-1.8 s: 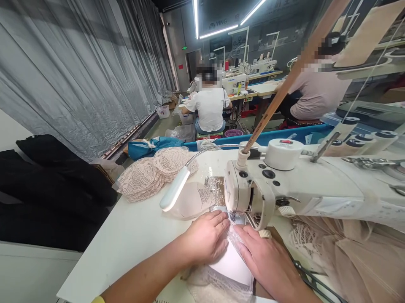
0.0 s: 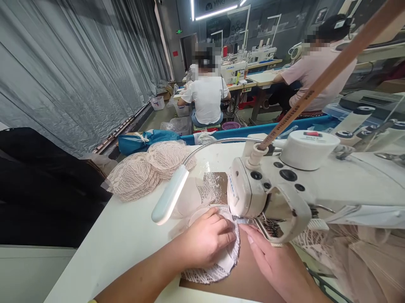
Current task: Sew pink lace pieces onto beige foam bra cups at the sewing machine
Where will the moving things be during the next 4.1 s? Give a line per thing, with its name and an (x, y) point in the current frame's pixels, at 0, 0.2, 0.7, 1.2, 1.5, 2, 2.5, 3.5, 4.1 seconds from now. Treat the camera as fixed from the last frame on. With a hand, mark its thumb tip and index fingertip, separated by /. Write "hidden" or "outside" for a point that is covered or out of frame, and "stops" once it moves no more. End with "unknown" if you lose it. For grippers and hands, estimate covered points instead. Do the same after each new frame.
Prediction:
beige foam bra cup with pink lace: (214, 250) (213, 250) (214, 247) (214, 240) (213, 236) (211, 227) (211, 222) (211, 225) (212, 219)
left hand: (227, 249)/(238, 237) (225, 249)/(237, 238) (225, 243)/(239, 228) (225, 241)/(237, 228) (225, 236)/(237, 226) (226, 231)/(231, 221) (218, 273)/(225, 240) (212, 253)/(217, 253) (230, 252)/(237, 234)
right hand: (255, 234)/(241, 226) (251, 238)/(236, 229) (252, 237)/(236, 225) (254, 236)/(237, 225) (254, 235)/(237, 225) (250, 234)/(234, 223) (253, 242)/(237, 231) (249, 250)/(229, 243) (252, 249)/(233, 240)

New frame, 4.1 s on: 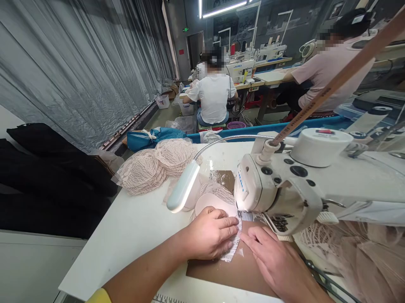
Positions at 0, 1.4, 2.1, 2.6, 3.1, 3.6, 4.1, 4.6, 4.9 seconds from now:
beige foam bra cup with pink lace: (218, 215) (217, 213) (217, 211) (217, 208) (215, 203) (213, 197) (212, 197) (213, 213) (219, 233)
left hand: (236, 246)/(243, 229) (233, 251)/(238, 247) (236, 240)/(240, 231) (233, 234)/(241, 224) (235, 233)/(242, 225) (228, 224)/(239, 218) (230, 222)/(238, 217) (232, 233)/(224, 220) (233, 240)/(229, 236)
right hand: (258, 245)/(238, 236) (250, 261)/(241, 262) (256, 256)/(239, 255) (257, 252)/(242, 253) (259, 238)/(239, 226) (262, 234)/(240, 221) (259, 236)/(240, 222) (259, 233)/(243, 221) (261, 233)/(246, 221)

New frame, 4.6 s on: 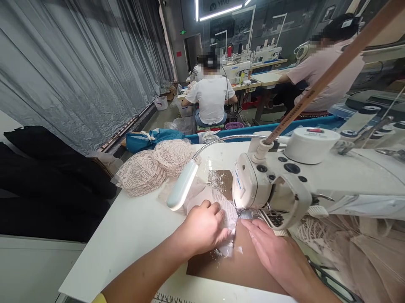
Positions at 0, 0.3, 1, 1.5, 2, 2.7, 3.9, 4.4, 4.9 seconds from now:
beige foam bra cup with pink lace: (212, 212) (218, 231) (218, 228) (217, 226) (216, 220) (212, 211) (198, 200) (216, 254) (218, 266)
black thread snips: (314, 271) (314, 271) (314, 271) (314, 271) (314, 271) (314, 271) (296, 263) (289, 260) (280, 258)
left hand: (231, 230)/(223, 218) (232, 238)/(228, 234) (235, 243)/(243, 225) (237, 246)/(242, 227) (236, 236)/(240, 221) (226, 231)/(235, 219) (212, 215)/(217, 219) (214, 234)/(213, 206) (223, 240)/(216, 234)
right hand: (257, 231)/(242, 219) (259, 230)/(245, 219) (254, 233)/(241, 222) (262, 250)/(245, 251) (259, 248)/(244, 247) (258, 244)/(240, 233) (300, 262)/(284, 250) unknown

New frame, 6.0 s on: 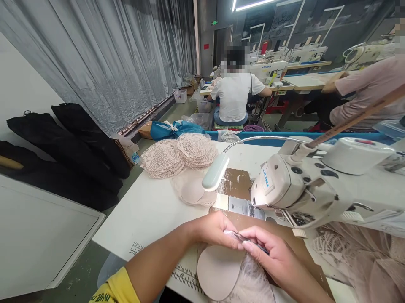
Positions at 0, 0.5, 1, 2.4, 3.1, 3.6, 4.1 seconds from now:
beige foam bra cup with pink lace: (228, 271) (229, 271) (231, 264) (239, 252) (242, 252) (234, 241) (234, 241)
black thread snips: (252, 242) (254, 244) (260, 241) (274, 245) (261, 243) (260, 238) (266, 241)
left hand: (246, 252)/(232, 249) (240, 256)/(234, 248) (223, 238)/(232, 227) (234, 217)/(243, 205) (242, 232)/(253, 227) (242, 225)/(253, 213) (249, 223)/(258, 219)
right hand: (244, 240)/(237, 241) (240, 240)/(237, 241) (247, 242)/(246, 241) (266, 241)/(281, 253) (274, 245)/(248, 222) (274, 242)/(250, 218) (275, 241)/(252, 223)

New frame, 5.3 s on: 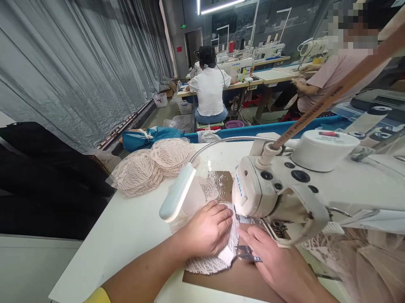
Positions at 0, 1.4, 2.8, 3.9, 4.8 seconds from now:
beige foam bra cup with pink lace: (214, 244) (214, 239) (217, 230) (226, 281) (238, 285)
black thread snips: (247, 254) (247, 253) (246, 246) (259, 253) (265, 248)
left hand: (231, 236)/(236, 223) (227, 239)/(239, 228) (227, 228)/(236, 221) (227, 253)/(233, 248) (211, 259)/(210, 250)
right hand: (261, 248)/(236, 229) (262, 246)/(238, 229) (262, 242)/(240, 226) (244, 252)/(234, 229) (249, 241)/(247, 245)

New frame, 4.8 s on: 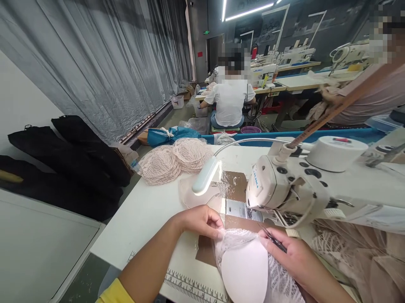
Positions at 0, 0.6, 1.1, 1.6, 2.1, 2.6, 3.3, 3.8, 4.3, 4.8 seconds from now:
beige foam bra cup with pink lace: (247, 268) (241, 270) stops
black thread snips: (275, 242) (247, 250) (241, 242) (240, 241) (236, 243) stops
left hand: (224, 242)/(222, 237) (228, 241)/(227, 240) (230, 239)/(228, 242) (230, 240)/(233, 240) (226, 246)/(237, 228) stops
right hand: (261, 233)/(258, 239) (249, 258)/(240, 235) (244, 251)/(240, 231) (243, 251)/(239, 231) (242, 254)/(236, 234) (243, 253)/(237, 236) (243, 255)/(233, 237) (243, 254)/(234, 235) (242, 253)/(236, 235) (246, 256)/(232, 240)

